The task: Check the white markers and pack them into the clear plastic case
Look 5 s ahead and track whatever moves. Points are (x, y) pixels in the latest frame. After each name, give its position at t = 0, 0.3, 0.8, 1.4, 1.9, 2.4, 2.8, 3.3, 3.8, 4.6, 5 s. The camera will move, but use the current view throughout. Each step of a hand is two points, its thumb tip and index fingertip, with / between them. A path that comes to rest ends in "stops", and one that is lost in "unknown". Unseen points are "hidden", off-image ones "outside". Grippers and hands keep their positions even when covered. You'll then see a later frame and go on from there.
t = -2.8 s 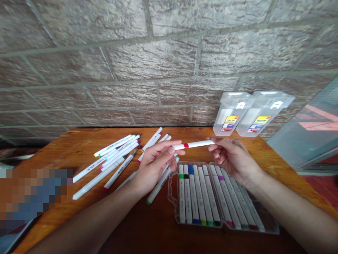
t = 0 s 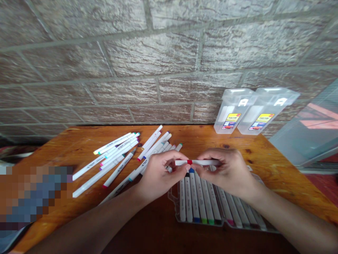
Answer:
white marker with red band: (198, 162) (197, 160) (196, 153) (192, 148) (190, 146) (190, 146) (190, 146) (191, 146) (195, 145) stops
left hand: (190, 165)/(189, 165) (189, 162)/(188, 161) (185, 153)/(184, 152) (181, 147)/(181, 148) (179, 146)/(180, 149) (179, 146)/(180, 151) (179, 145)/(179, 151) (179, 145)/(180, 151) (176, 146)/(182, 142) (180, 153)/(186, 141) (179, 147)/(186, 142)
right hand: (194, 166)/(200, 168) (193, 164)/(196, 164) (197, 156)/(197, 155) (203, 147)/(201, 146) (210, 141)/(203, 139) (213, 140)/(203, 138) (214, 140)/(204, 139) (210, 141)/(204, 142) (213, 136)/(210, 140) (211, 138)/(209, 139) (213, 135)/(210, 138)

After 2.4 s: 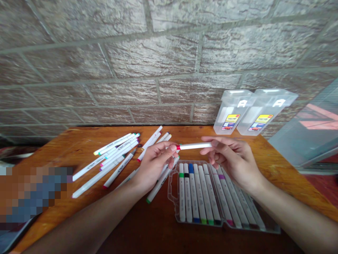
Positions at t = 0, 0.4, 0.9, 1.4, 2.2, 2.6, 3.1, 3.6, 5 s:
white marker with red band: (190, 147) (190, 147) (190, 147) (195, 146) (197, 146) (197, 146) (195, 146) (194, 148) (198, 163)
left hand: (179, 146)/(179, 151) (179, 146)/(179, 152) (179, 146)/(180, 151) (175, 146)/(182, 143) (180, 153)/(186, 142) (179, 148)/(185, 143) (182, 150)/(184, 146) (183, 151)/(182, 150) (189, 164)/(189, 164)
right hand: (212, 141)/(203, 138) (213, 141)/(204, 140) (209, 142)/(203, 143) (212, 137)/(210, 141) (210, 138)/(208, 140) (212, 136)/(209, 139) (212, 137)/(209, 140) (210, 139)/(207, 143) (190, 165)/(196, 168)

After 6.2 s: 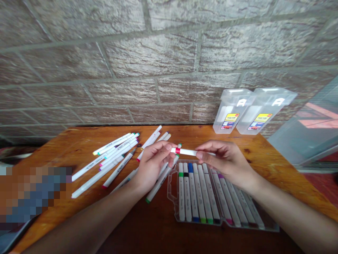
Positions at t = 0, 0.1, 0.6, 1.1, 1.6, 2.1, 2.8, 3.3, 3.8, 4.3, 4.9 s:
white marker with red band: (190, 152) (189, 152) (186, 150) (185, 149) (185, 149) (186, 147) (189, 144) (193, 143) (194, 143) (193, 143) (191, 145)
left hand: (173, 146)/(178, 149) (172, 144)/(177, 149) (170, 142)/(173, 147) (170, 142)/(173, 147) (171, 141)/(173, 147) (171, 141)/(173, 146) (172, 142)/(177, 141) (174, 146)/(181, 139) (174, 146)/(182, 140) (175, 144)/(181, 140) (178, 147)/(181, 145)
right hand: (195, 154)/(195, 153) (196, 154)/(195, 153) (202, 151)/(196, 147) (206, 150)/(198, 144) (209, 150)/(199, 144) (208, 149)/(200, 144) (206, 139)/(202, 141) (207, 137)/(205, 139) (207, 138)/(206, 140) (208, 137)/(206, 141) (207, 139)/(205, 144)

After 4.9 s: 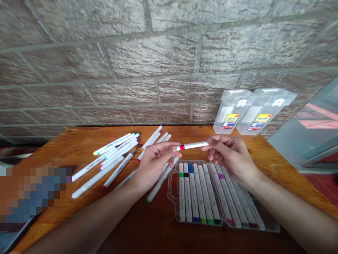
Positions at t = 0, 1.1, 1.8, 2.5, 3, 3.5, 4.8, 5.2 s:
white marker with red band: (192, 145) (198, 161) (197, 161) (196, 158) (192, 154) (189, 152) (188, 149) (189, 149)
left hand: (179, 147)/(181, 145) (188, 163)/(188, 163) (188, 163)/(188, 163) (184, 154)/(185, 156) (179, 147)/(182, 151) (174, 145)/(178, 148) stops
right hand: (208, 139)/(205, 144) (191, 165)/(195, 166) (192, 164)/(193, 167) (195, 159)/(193, 160) (198, 154)/(196, 154) (201, 150)/(196, 149) (210, 148)/(200, 145) (212, 148)/(200, 144)

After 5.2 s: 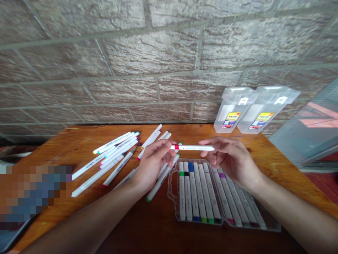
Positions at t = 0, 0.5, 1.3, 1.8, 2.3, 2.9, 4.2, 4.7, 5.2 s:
white marker with red band: (189, 147) (190, 146) (197, 144) (197, 144) (197, 147) (196, 146) (196, 155) (197, 160) (196, 159)
left hand: (175, 143)/(177, 146) (175, 142)/(179, 146) (180, 151)/(185, 140) (181, 151)/(187, 142) (178, 147)/(186, 146) (181, 148)/(185, 144) (189, 158)/(185, 156) (191, 164)/(191, 161) (189, 160)/(187, 159)
right hand: (213, 147)/(201, 143) (208, 142)/(203, 141) (211, 138)/(207, 138) (212, 138)/(207, 138) (211, 137)/(207, 138) (211, 137)/(209, 139) (194, 159)/(196, 156) (190, 163)/(198, 163) (192, 162)/(194, 162)

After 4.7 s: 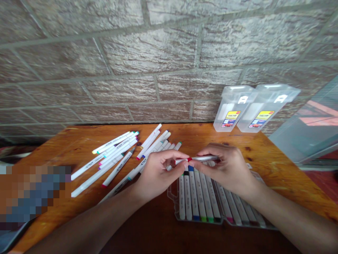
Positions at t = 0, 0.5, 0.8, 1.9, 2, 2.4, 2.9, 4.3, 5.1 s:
white marker with red band: (197, 159) (196, 158) (194, 155) (181, 144) (180, 144) (177, 146) (176, 149) stops
left hand: (190, 163)/(190, 160) (188, 159)/(187, 158) (186, 155)/(185, 155) (170, 137)/(169, 143) (170, 137)/(169, 143) (168, 135)/(167, 144) (172, 139)/(174, 146) (169, 137)/(170, 147) (169, 137)/(170, 150)
right hand: (189, 162)/(198, 162) (191, 161)/(194, 161) (192, 159)/(194, 157) (203, 149)/(194, 144) (203, 149)/(194, 144) (199, 157)/(189, 147) (192, 169)/(184, 164) (194, 164)/(181, 154) (195, 165)/(183, 154)

